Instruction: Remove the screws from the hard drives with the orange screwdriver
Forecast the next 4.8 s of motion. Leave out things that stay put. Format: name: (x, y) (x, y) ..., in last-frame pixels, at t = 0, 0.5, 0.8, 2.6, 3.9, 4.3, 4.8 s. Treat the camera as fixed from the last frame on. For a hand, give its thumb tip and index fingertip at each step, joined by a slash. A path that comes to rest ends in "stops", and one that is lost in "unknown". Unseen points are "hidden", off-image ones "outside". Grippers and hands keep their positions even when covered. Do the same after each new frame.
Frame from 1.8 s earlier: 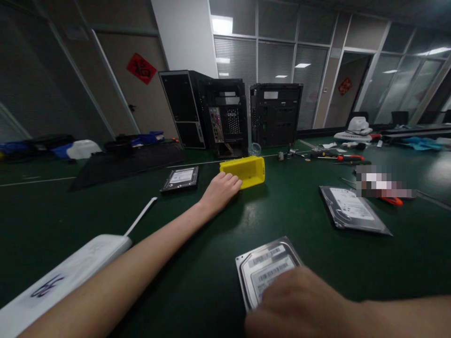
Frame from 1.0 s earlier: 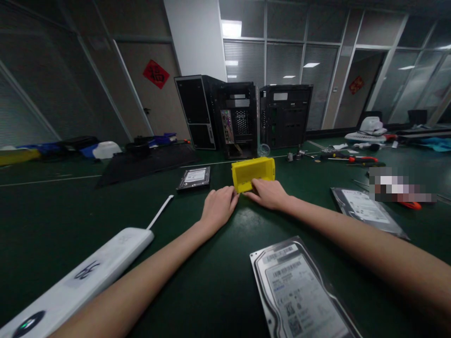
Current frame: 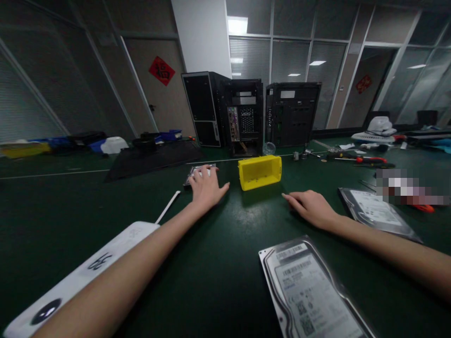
silver hard drive with white label: (307, 290) (307, 290) (302, 274) (346, 189) (345, 184) stops
silver hard drive with white label: (202, 174) (202, 171) (201, 173) (212, 253) (314, 254) (322, 269) (322, 269)
left hand: (231, 182)/(217, 170) (218, 175)/(201, 170) (219, 176)/(205, 173) (196, 316)/(203, 237) (308, 259)/(278, 207) (272, 221)/(270, 223) (274, 226)/(274, 235)
right hand: (287, 198)/(292, 209) (303, 242)/(287, 220) outside (346, 211)/(328, 194) (302, 207)/(308, 213) (300, 210)/(306, 215) (308, 219)/(314, 222)

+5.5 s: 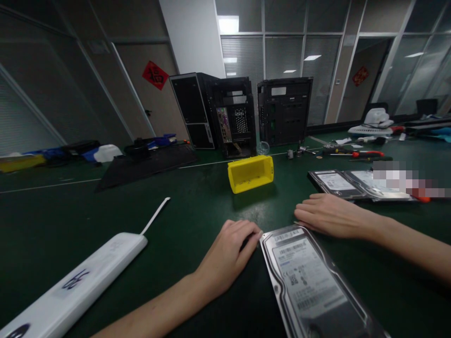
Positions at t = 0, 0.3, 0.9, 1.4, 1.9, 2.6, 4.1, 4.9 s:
left hand: (263, 236)/(264, 245) (262, 236)/(265, 242) (285, 287)/(276, 286) (291, 287)/(274, 284) (287, 282)/(276, 288) (282, 289)/(271, 295) (252, 174)/(253, 178) (260, 269)/(263, 254)
right hand: (300, 226)/(305, 225) (302, 225)/(306, 225) (299, 225)/(308, 228) (305, 226)/(308, 226) (300, 227)/(309, 228) (307, 228)/(305, 228) (299, 226)/(306, 227) (273, 198)/(273, 195)

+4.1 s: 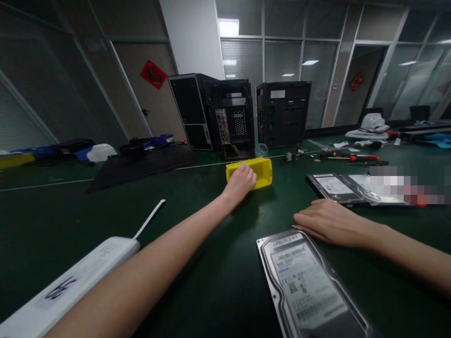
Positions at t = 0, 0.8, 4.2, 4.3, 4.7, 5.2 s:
left hand: (251, 177)/(252, 180) (259, 276)/(262, 260) outside outside outside/(268, 325) (261, 264)/(256, 264)
right hand: (299, 231)/(306, 231) (272, 202)/(272, 198) unknown

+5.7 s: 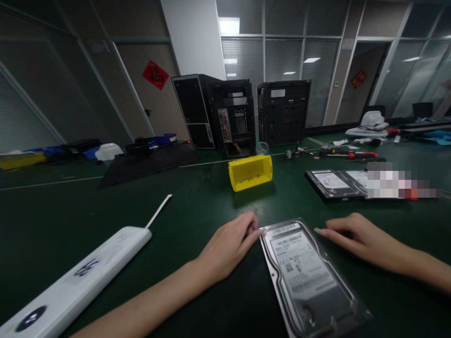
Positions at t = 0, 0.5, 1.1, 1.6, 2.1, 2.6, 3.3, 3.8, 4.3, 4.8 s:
orange and black screwdriver: (408, 193) (408, 193) (405, 191) (370, 190) (324, 189) (260, 188) (257, 190) (251, 191) stops
left hand: (262, 229)/(258, 235) (265, 230)/(255, 234) (282, 280)/(279, 215) (289, 312)/(270, 219) (278, 255)/(263, 218) (274, 251)/(264, 222) stops
right hand: (322, 238)/(339, 253) (394, 203)/(403, 205) (407, 202)/(411, 195) unknown

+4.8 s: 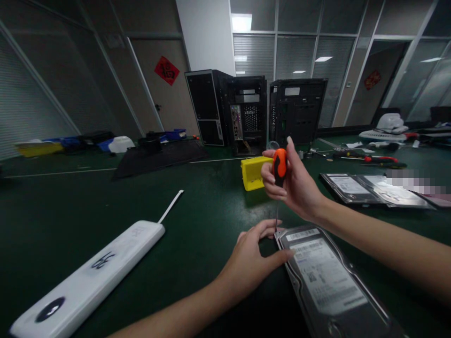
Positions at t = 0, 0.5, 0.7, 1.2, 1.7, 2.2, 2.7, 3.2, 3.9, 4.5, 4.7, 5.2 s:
orange and black screwdriver: (279, 188) (276, 189) (280, 184) (347, 180) (373, 236) (370, 237) (374, 228) (388, 202) (368, 206) (373, 210) (371, 196) (383, 206)
left hand: (295, 254)/(284, 224) (292, 250)/(284, 223) (282, 236)/(283, 227) (273, 250)/(275, 234) (269, 237)/(264, 236) (269, 214)/(262, 216) (265, 174)/(266, 178) (356, 257)/(354, 231) (363, 289)/(351, 257) (364, 294)/(350, 259) (359, 291)/(350, 259) (355, 289)/(349, 257)
right hand: (283, 145)/(269, 166) (272, 152)/(270, 172) (287, 142)/(272, 156) (349, 144)/(337, 145) (328, 213)/(336, 219) (327, 222)/(328, 226) (330, 208)/(330, 215) (406, 135)/(387, 159) (378, 148)/(351, 167) (383, 148)/(363, 164) (406, 134)/(377, 156) (408, 143)/(380, 169)

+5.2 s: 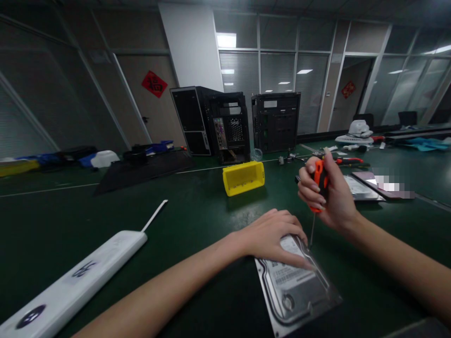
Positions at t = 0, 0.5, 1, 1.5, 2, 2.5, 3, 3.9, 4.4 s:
silver hard drive with white label: (291, 277) (291, 277) (291, 277) (291, 277) (291, 277) (291, 277) (291, 277) (294, 274) (220, 219)
orange and black screwdriver: (316, 202) (312, 203) (315, 204) (319, 191) (312, 197) (314, 196) (314, 199) (299, 197) (299, 197)
left hand: (309, 274)/(308, 249) (310, 273)/(308, 249) (310, 273)/(308, 248) (304, 245)/(303, 243) (248, 176)/(249, 182) (244, 172)/(246, 177) (238, 182)/(244, 182) (274, 327)/(328, 257) (220, 241)/(227, 204)
right hand: (328, 153)/(313, 174) (326, 154)/(313, 176) (328, 155)/(317, 177) (346, 144)/(331, 162) (316, 157)/(307, 172) (312, 157)/(303, 172) (309, 160)/(302, 175) (299, 205)/(285, 197) (300, 204)/(287, 197)

